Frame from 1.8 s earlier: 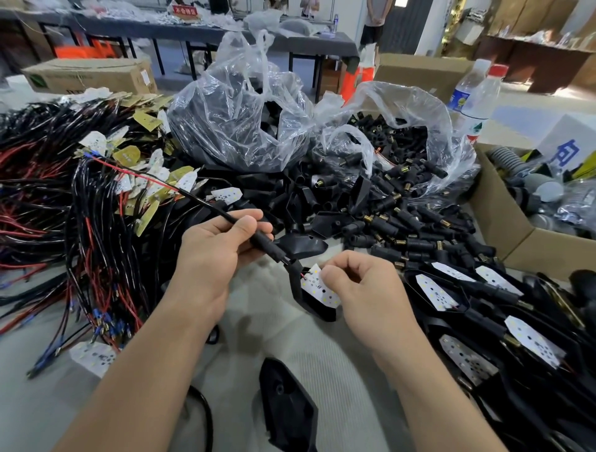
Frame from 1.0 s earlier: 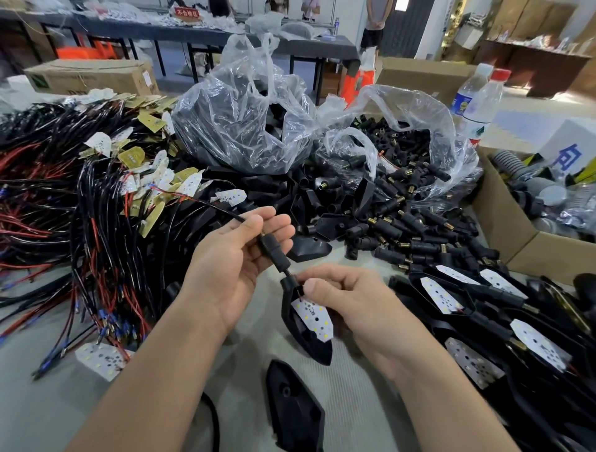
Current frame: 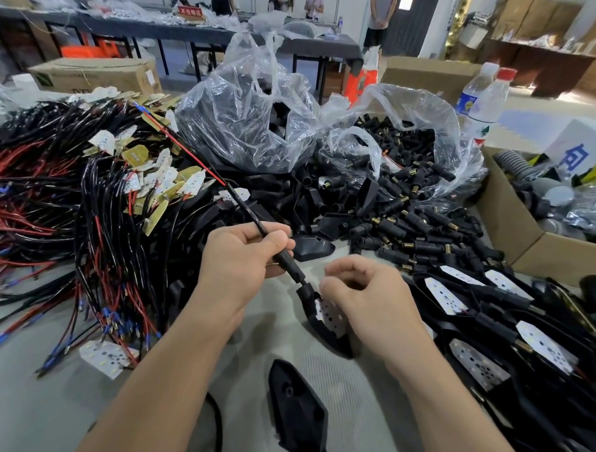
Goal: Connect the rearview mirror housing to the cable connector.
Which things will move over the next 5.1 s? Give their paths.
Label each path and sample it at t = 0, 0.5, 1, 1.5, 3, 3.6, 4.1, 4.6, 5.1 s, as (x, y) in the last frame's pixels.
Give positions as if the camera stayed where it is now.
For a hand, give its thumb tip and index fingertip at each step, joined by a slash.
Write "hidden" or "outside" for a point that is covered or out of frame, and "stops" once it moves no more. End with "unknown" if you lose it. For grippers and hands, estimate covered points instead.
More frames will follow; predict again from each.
black mirror housing with LED board: (327, 322) (325, 306) (350, 284) (350, 284) (334, 295) (336, 291) stops
cable with black cylindrical connector: (254, 220) (257, 223) (253, 238) (247, 240) (243, 238) (242, 240) (257, 227) (262, 230) (257, 234)
left hand: (281, 235)/(288, 231) (285, 233)/(296, 237) (299, 245)/(309, 238) (305, 252)/(310, 239) (293, 263)/(292, 252) (300, 254)/(294, 254) (297, 270)/(304, 256) (304, 263)/(301, 253) (309, 259)/(292, 263)
right hand: (321, 280)/(324, 274) (290, 310)/(306, 292) (320, 292)/(319, 284) (318, 290)/(316, 257) (311, 300)/(312, 294) (316, 294)/(326, 296) (312, 296)/(323, 292) (309, 292)/(313, 280) (306, 296)/(312, 248)

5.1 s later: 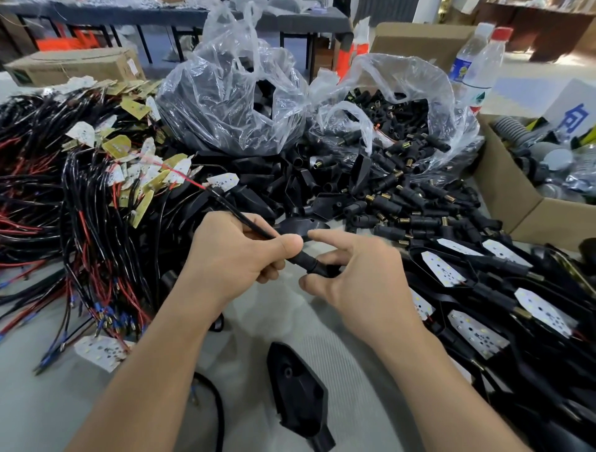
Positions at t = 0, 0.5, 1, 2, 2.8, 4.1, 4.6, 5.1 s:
black mirror housing with LED board: (332, 271) (324, 277) (332, 277) (332, 262) (342, 261) (340, 268) (330, 248) (332, 231)
cable with black cylindrical connector: (245, 219) (229, 227) (220, 226) (222, 223) (232, 214) (236, 223) (226, 210) (217, 206)
left hand: (301, 241)/(283, 246) (294, 247)/(278, 260) (280, 235)/(270, 246) (284, 225)/(272, 241) (285, 225)/(281, 221) (301, 246)/(304, 233) (275, 224)/(283, 215) (265, 206)/(277, 205)
right hand: (300, 278)/(303, 230) (296, 289)/(297, 245) (321, 290)/(316, 265) (322, 283)/(319, 256) (316, 271)/(310, 239) (315, 267)/(304, 253) (336, 237)/(322, 229) (347, 244)/(347, 221)

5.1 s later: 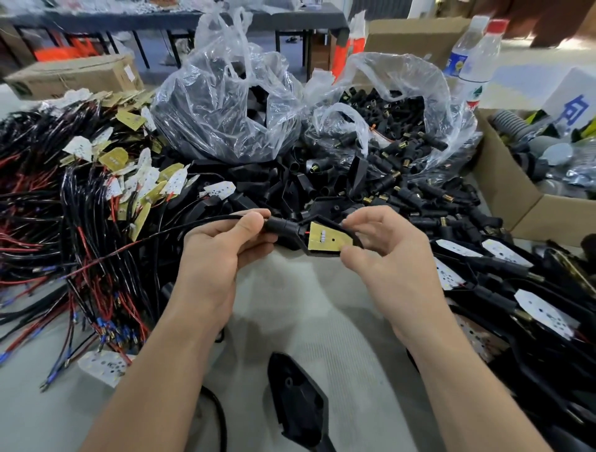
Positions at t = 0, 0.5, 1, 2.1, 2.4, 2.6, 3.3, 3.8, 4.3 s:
black mirror housing with LED board: (329, 239) (327, 248) (324, 246) (344, 245) (339, 253) (352, 250) (364, 246) (375, 244) (402, 191)
cable with black cylindrical connector: (212, 219) (214, 223) (215, 216) (220, 230) (220, 227) (228, 229) (250, 224) (246, 234) (294, 196)
left hand: (261, 216)/(272, 215) (258, 221)/(273, 222) (259, 220)/(267, 222) (260, 221)/(273, 212) (263, 226)/(281, 224) (269, 222)/(288, 219) (232, 204)/(241, 198) (119, 202)/(161, 195) (201, 200)/(222, 200)
right hand: (345, 251)/(344, 228) (319, 261)/(322, 242) (327, 238)/(330, 243) (332, 242)/(337, 244) (328, 247)/(332, 253) (336, 244)/(341, 250) (347, 242)/(343, 241) (350, 240)/(356, 237) (384, 208)/(357, 205)

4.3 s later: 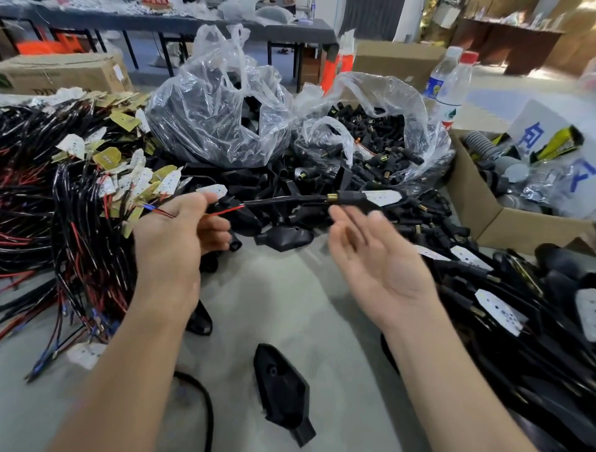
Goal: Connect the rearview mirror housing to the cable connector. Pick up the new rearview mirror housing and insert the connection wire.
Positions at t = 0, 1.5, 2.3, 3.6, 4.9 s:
black mirror housing with LED board: (382, 199) (419, 238) stops
cable with black cylindrical connector: (284, 199) (500, 304) (500, 304) (500, 304) hidden
black mirror housing: hidden (255, 225) (241, 224) (227, 226) (165, 204)
black cylindrical connector: hidden hidden (333, 199) (265, 241) (308, 247)
left hand: (198, 199)/(218, 200) (258, 257)/(250, 201) (229, 251)/(235, 203) (238, 229)/(236, 201) (151, 195)/(175, 186)
right hand: (365, 212)/(342, 209) (342, 235)/(327, 208) (339, 206)/(318, 204) (282, 248)/(266, 238) (296, 137)/(284, 134)

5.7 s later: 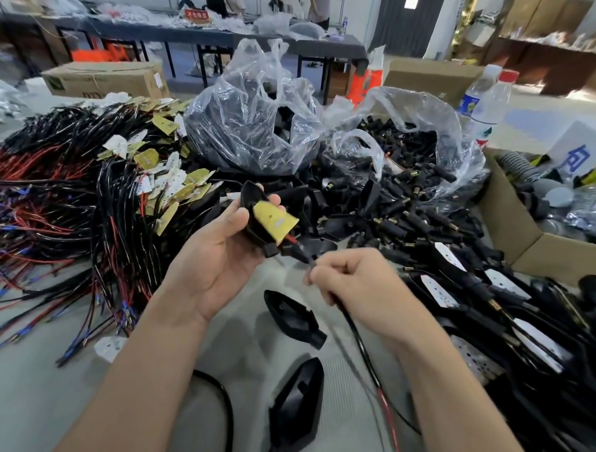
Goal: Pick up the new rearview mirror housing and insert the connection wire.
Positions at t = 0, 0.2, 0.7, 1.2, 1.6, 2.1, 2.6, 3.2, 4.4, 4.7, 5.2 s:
black mirror housing: (257, 216) (276, 252) (278, 272) (285, 271) (252, 245) (292, 281) (276, 262) (279, 262) (288, 271) (297, 262) (291, 256)
red and black wire with LED board: (343, 309) (375, 241) (407, 231) (403, 229) (393, 235) (394, 224) (424, 219) (435, 232) (408, 240) (401, 248) (417, 241)
left hand: (251, 210)/(271, 192) (272, 232)/(297, 233) (284, 251)/(315, 249) (296, 247)/(318, 249) (255, 219)/(285, 228) (306, 292)/(323, 270) (292, 233)/(309, 248) (287, 233)/(316, 244) (316, 238)/(320, 237) (323, 270)/(326, 236) (310, 247)/(315, 228)
right hand: (309, 270)/(314, 290) (382, 212)/(373, 218) (433, 221)/(428, 224) (413, 222)/(415, 219) (398, 234)/(410, 219) (403, 217)/(413, 212) (352, 238)/(348, 238) (343, 251)/(338, 245) (335, 249)/(330, 256) (330, 250)/(317, 257) (339, 249)/(324, 254)

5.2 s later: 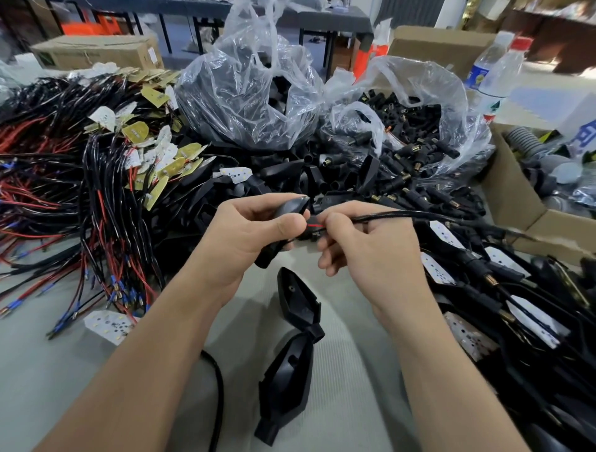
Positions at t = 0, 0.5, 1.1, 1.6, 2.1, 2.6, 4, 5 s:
black mirror housing: (283, 229) (277, 240) (290, 244) (298, 251) (292, 265) (268, 214) (253, 219) (244, 221)
red and black wire with LED board: (414, 214) (411, 226) (402, 234) (397, 203) (355, 199) (248, 187) (298, 246) (315, 246)
left hand: (302, 221)/(309, 201) (301, 205)/(303, 209) (318, 217)/(323, 206) (316, 210)/(331, 232) (324, 235)/(333, 267) (270, 201)/(272, 187) (272, 178)/(235, 158) (231, 178)/(248, 170)
right hand: (334, 223)/(318, 229) (315, 237)/(307, 238) (302, 245)/(303, 265) (331, 188)/(330, 205) (278, 264)/(333, 145) (269, 259)/(270, 241) (292, 240)/(293, 261) (305, 242)/(292, 229)

